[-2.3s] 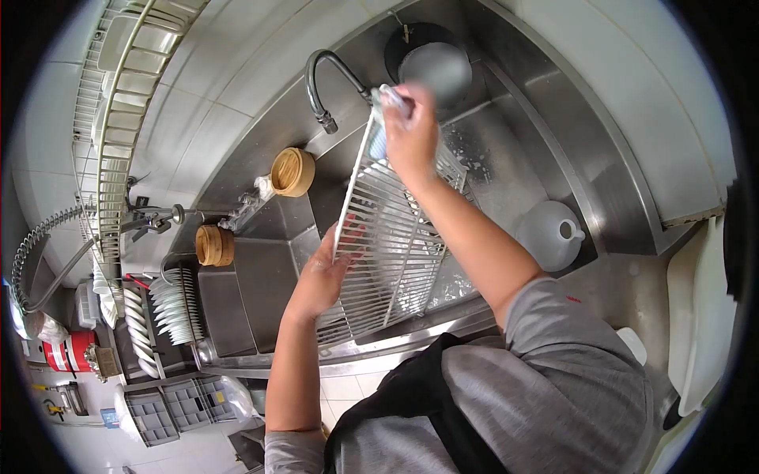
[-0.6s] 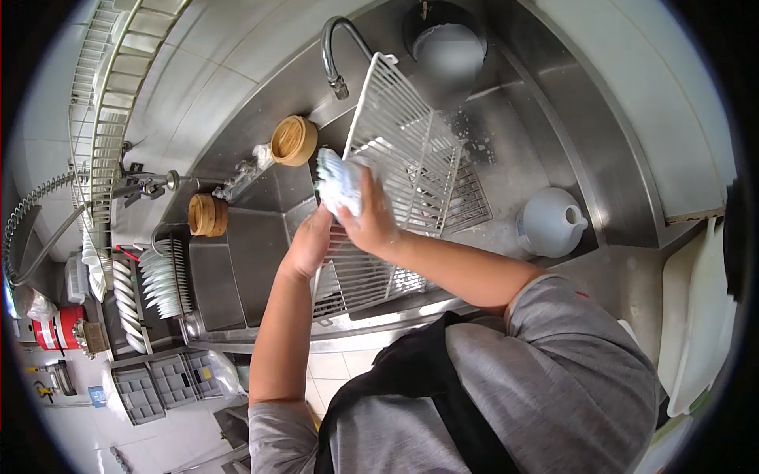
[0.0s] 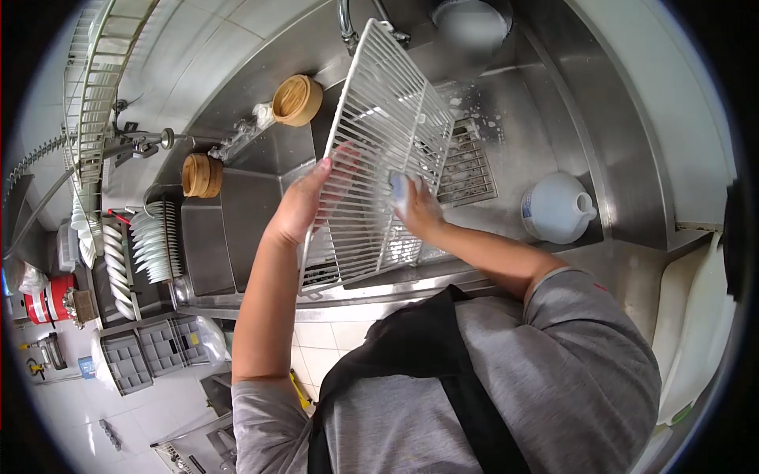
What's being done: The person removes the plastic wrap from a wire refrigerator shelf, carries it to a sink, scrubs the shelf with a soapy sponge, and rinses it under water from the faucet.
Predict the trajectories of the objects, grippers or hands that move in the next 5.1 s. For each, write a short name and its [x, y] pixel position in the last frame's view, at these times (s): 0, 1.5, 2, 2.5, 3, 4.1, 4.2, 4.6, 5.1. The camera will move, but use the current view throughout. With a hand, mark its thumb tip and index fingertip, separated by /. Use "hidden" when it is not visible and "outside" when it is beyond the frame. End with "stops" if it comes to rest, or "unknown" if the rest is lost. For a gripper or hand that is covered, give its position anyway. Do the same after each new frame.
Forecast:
white wire refrigerator shelf: [379, 166] [360, 174] [354, 173] [362, 165] [362, 162] [363, 173] [362, 175] [361, 170] [367, 163]
soapy blue sponge: [400, 192] [305, 265] [309, 260] [300, 237] [401, 180] [395, 236] [393, 241] [381, 276] [447, 200]
left hand: [329, 160]/[348, 158] [318, 180]/[327, 147] [320, 178]/[325, 146] [302, 163]/[315, 145] [321, 185]/[324, 146] [329, 189]/[330, 146] [330, 188]/[331, 145] [326, 190]/[330, 144] [328, 195]/[333, 146]
right hand: [393, 207]/[398, 176] [314, 289]/[293, 297] [326, 276]/[295, 285] [311, 256]/[292, 265] [391, 179]/[409, 169] [392, 235]/[387, 229] [394, 241]/[390, 234] [382, 270]/[377, 267] [426, 218]/[431, 209]

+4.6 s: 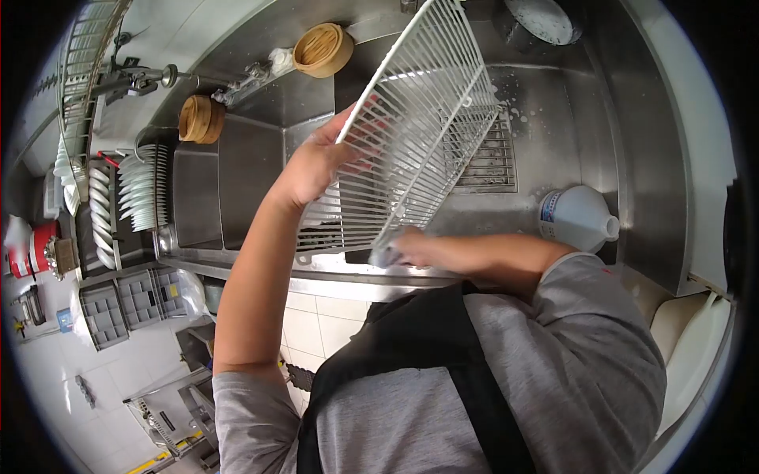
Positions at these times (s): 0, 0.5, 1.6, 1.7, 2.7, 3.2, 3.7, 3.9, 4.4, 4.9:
white wire refrigerator shelf: [406, 140] [413, 134] [430, 111] [429, 110] [431, 117] [412, 140] [415, 146] [415, 137] [375, 149] [448, 170]
soapy blue sponge: [385, 252] [460, 182] [501, 56] [497, 64] [500, 99] [428, 203] [419, 243] [449, 214] [512, 99] [649, 70]
left hand: [360, 156]/[372, 102] [362, 162]/[375, 105] [366, 167]/[382, 107] [366, 163]/[382, 102] [376, 166]/[393, 104] [370, 153]/[383, 98] [385, 162]/[408, 101] [380, 163]/[392, 104] [281, 264]/[276, 220] [327, 252]/[327, 235]
right hand: [387, 246]/[382, 243] [436, 197]/[442, 189] [500, 50]/[506, 54] [500, 51]/[501, 57] [492, 104]/[491, 103] [431, 192]/[433, 186] [425, 234]/[426, 241] [444, 215]/[446, 217] [524, 79]/[508, 77] [660, 43]/[651, 48]

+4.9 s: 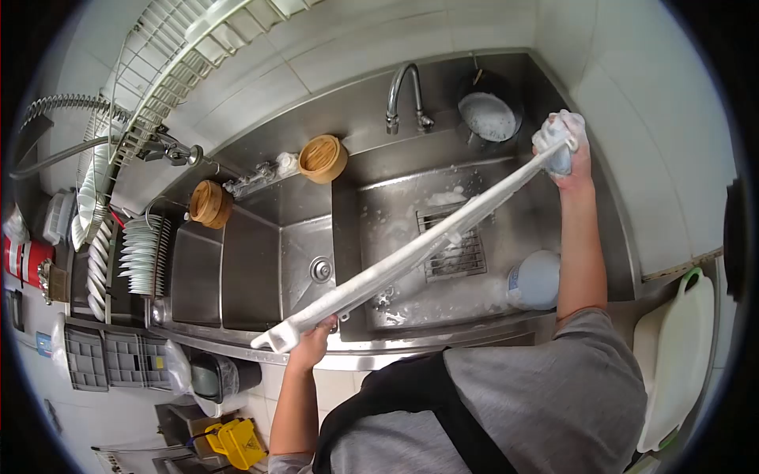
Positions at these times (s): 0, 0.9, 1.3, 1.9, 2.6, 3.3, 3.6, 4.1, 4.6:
white wire refrigerator shelf: [421, 246] [432, 269] [416, 276] [418, 284] [449, 277] [452, 274] [463, 274] [451, 278] [408, 249]
soapy blue sponge: [557, 140] [518, 200] [476, 203] [516, 198] [519, 213] [534, 209] [519, 238] [513, 252] [406, 202]
left hand: [332, 318]/[332, 306] [408, 254]/[389, 253] [338, 274]/[321, 273] [340, 287]/[324, 284] [484, 235]/[472, 222] [478, 231]/[464, 226] [480, 230]/[464, 226] [453, 244]/[446, 231] [296, 264]/[300, 248]
right hand: [564, 113]/[557, 122] [522, 166]/[508, 187] [447, 218]/[467, 207] [502, 208]/[507, 196] [527, 192]/[513, 182] [522, 202]/[526, 199] [522, 214]/[508, 205] [502, 222]/[486, 214] [353, 213]/[358, 201]

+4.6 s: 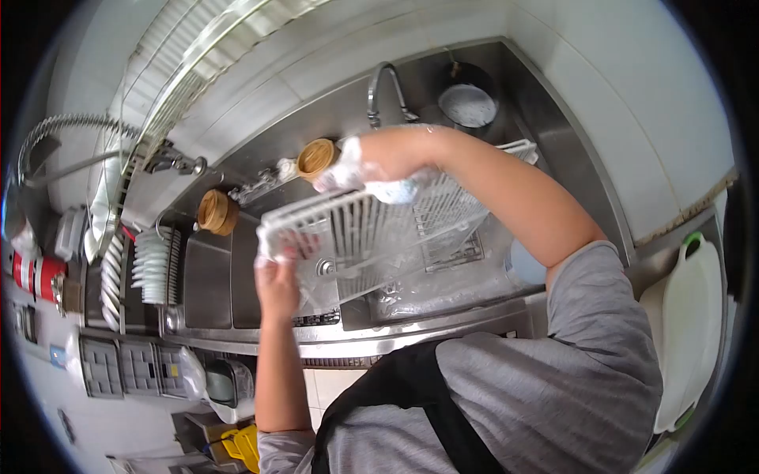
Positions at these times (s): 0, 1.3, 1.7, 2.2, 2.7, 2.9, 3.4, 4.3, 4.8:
white wire refrigerator shelf: [385, 225] [392, 227] [381, 225] [382, 220] [387, 224] [389, 228] [390, 245] [376, 251] [383, 232]
soapy blue sponge: [377, 181] [353, 222] [468, 85] [472, 100] [438, 112] [439, 118] [408, 175] [385, 205] [455, 181]
left hand: [288, 245]/[292, 232] [339, 277]/[324, 276] [333, 284]/[319, 286] [333, 282]/[318, 280] [339, 285]/[322, 286] [336, 286]/[320, 286] [343, 285]/[324, 285] [329, 290]/[318, 291] [352, 233]/[340, 221]
right hand: [329, 192]/[338, 185] [349, 223]/[364, 212] [446, 66]/[453, 74] [463, 77]/[458, 83] [433, 109]/[432, 108] [430, 109]/[433, 104] [384, 193]/[403, 187] [366, 220]/[359, 210] [443, 178]/[448, 170]

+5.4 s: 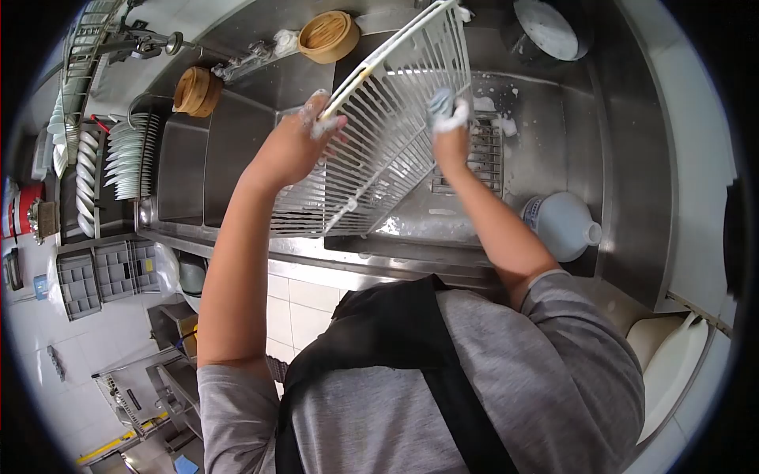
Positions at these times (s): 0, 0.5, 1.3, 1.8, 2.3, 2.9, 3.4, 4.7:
white wire refrigerator shelf: [374, 145] [409, 141] [395, 123] [409, 126] [394, 114] [393, 120] [409, 135] [437, 133]
soapy blue sponge: [446, 110] [505, 106] [546, 18] stops
left hand: [344, 119]/[335, 109] [358, 133]/[344, 134] [332, 133]/[331, 103] [360, 93]/[365, 66] [340, 72]/[336, 62] [341, 90]/[334, 77] [351, 106]/[343, 94] [344, 132]/[344, 117]
right hand: [442, 108]/[449, 106] [517, 107]/[511, 99] [467, 31]/[460, 22] [483, 50]/[474, 49] [431, 17]/[429, 6] [420, 14]/[422, 3] [402, 21]/[392, 16] [417, 12]/[403, 14]

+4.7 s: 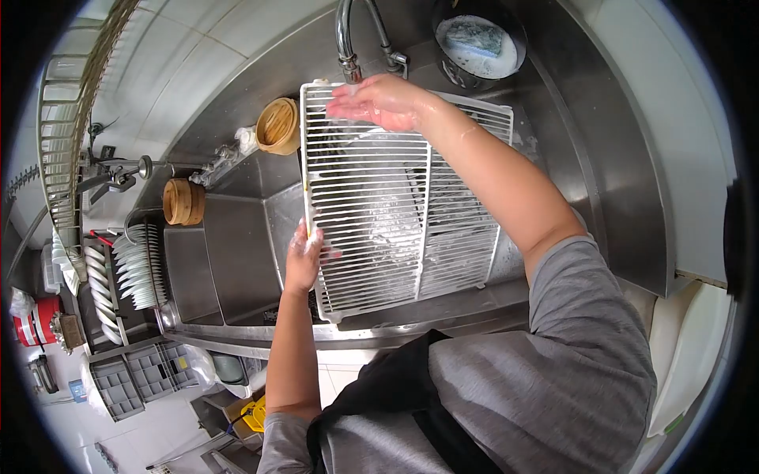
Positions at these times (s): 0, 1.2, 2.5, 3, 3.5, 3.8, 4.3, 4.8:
white wire refrigerator shelf: [406, 201] [402, 196] [421, 185] [372, 200] [329, 220] [313, 231] [321, 220] [314, 226]
left hand: [319, 231]/[317, 214] [343, 196]/[342, 183] [363, 155]/[359, 152] [327, 178]/[326, 168] [289, 212]/[289, 200] [259, 225]/[260, 212] [269, 224]/[270, 210] [248, 223]/[247, 211]
right hand: [343, 94]/[332, 98] [341, 114]/[336, 112] [357, 109]/[350, 112] [352, 95]/[346, 97] [355, 97]/[347, 96] [350, 100]/[345, 102] [353, 111]/[345, 115] [368, 115]/[363, 114]

